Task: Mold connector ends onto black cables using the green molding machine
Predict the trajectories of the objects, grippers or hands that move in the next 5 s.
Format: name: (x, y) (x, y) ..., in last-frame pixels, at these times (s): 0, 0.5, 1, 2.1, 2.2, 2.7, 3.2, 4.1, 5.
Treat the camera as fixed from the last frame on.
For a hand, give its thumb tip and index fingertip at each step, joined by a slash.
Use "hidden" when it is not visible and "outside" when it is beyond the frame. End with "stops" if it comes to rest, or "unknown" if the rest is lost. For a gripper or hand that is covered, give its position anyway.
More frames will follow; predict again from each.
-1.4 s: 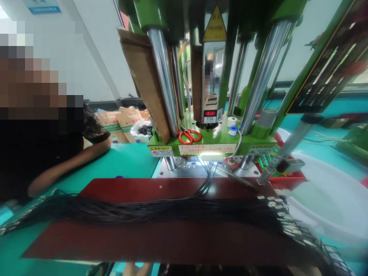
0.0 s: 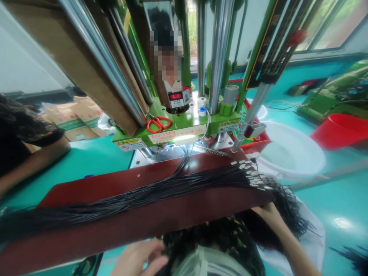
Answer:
bunch of black cables with metal plugs: hidden hidden hidden (226, 185) (229, 190) (244, 177) (253, 188) (247, 178) (232, 191)
right hand: (250, 201)/(251, 196) (280, 197)/(281, 187) (243, 182)/(231, 168) (244, 170)/(236, 162) (246, 171)/(237, 165) (255, 167)/(244, 159) (260, 177)/(246, 173) (252, 168)/(252, 172) (231, 183)/(218, 175)

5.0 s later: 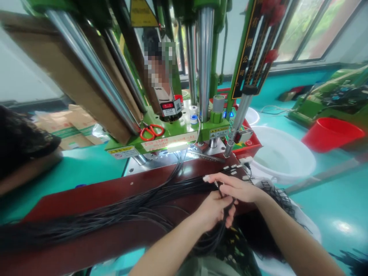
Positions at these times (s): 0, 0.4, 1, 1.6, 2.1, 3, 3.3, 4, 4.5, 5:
bunch of black cables with metal plugs: (221, 195) (199, 184) (202, 191) (212, 193) (205, 188) (191, 186) (202, 187) (194, 188) (202, 188) (202, 188)
metal connector jig bar: (207, 156) (206, 156) (210, 169) (215, 173) (218, 174) (215, 175) (210, 176) (209, 179) stops
left hand: (235, 195)/(236, 203) (206, 181)/(207, 187) (211, 189)/(208, 195) (221, 191)/(217, 197) (210, 183)/(208, 189) (199, 178)/(199, 185) (213, 185)/(207, 191) (199, 180)/(201, 186) (207, 183)/(205, 191) (206, 182)/(205, 191)
right hand: (220, 188)/(208, 181) (213, 161)/(209, 159) (219, 182)/(216, 179) (223, 185)/(218, 178) (225, 183)/(221, 175) (223, 184)/(217, 177) (221, 187)/(215, 180) stops

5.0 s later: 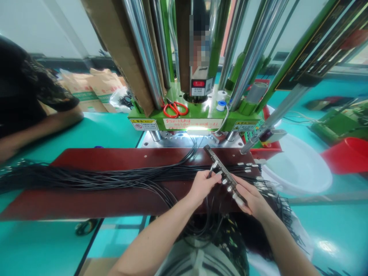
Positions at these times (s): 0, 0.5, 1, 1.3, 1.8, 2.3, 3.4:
left hand: (222, 174)/(219, 182) (220, 175)/(217, 183) (214, 168)/(210, 177) (214, 170)/(210, 179) (213, 171)/(209, 180) (202, 163)/(200, 172) (208, 175)/(207, 170)

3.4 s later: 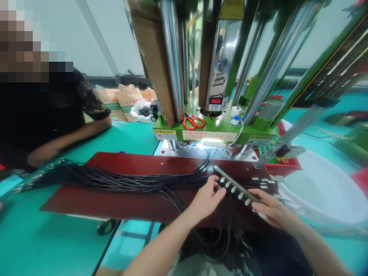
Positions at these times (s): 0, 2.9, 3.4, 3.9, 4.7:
bunch of black cables with metal plugs: (229, 195) (218, 175) stops
bunch of black cables with molded ends: (207, 159) (208, 147) (208, 148) (205, 153) (132, 171)
metal connector jig bar: (236, 186) (218, 162) stops
left hand: (222, 188)/(221, 183) (213, 146)/(211, 145) (213, 141)/(216, 141) (215, 161)/(216, 165) (137, 175)/(139, 174)

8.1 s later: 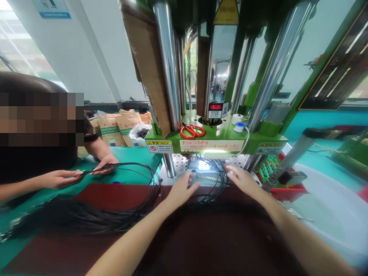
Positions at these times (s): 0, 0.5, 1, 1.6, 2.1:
bunch of black cables with metal plugs: (219, 184) (218, 177) (217, 179) (214, 177) (213, 177)
metal connector jig bar: (208, 176) (208, 163) hidden hidden hidden
left hand: (197, 183)/(194, 178) (197, 163)/(196, 158) unknown
right hand: (229, 174)/(226, 170) (220, 160)/(219, 159) (218, 161)/(217, 159) (213, 160)/(213, 160) (210, 160)/(209, 161)

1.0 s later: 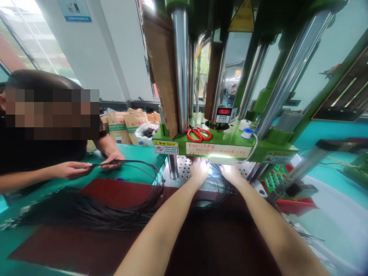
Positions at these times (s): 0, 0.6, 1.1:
right hand: (222, 166)/(221, 163) (217, 164)/(217, 164) (214, 164)/(213, 165)

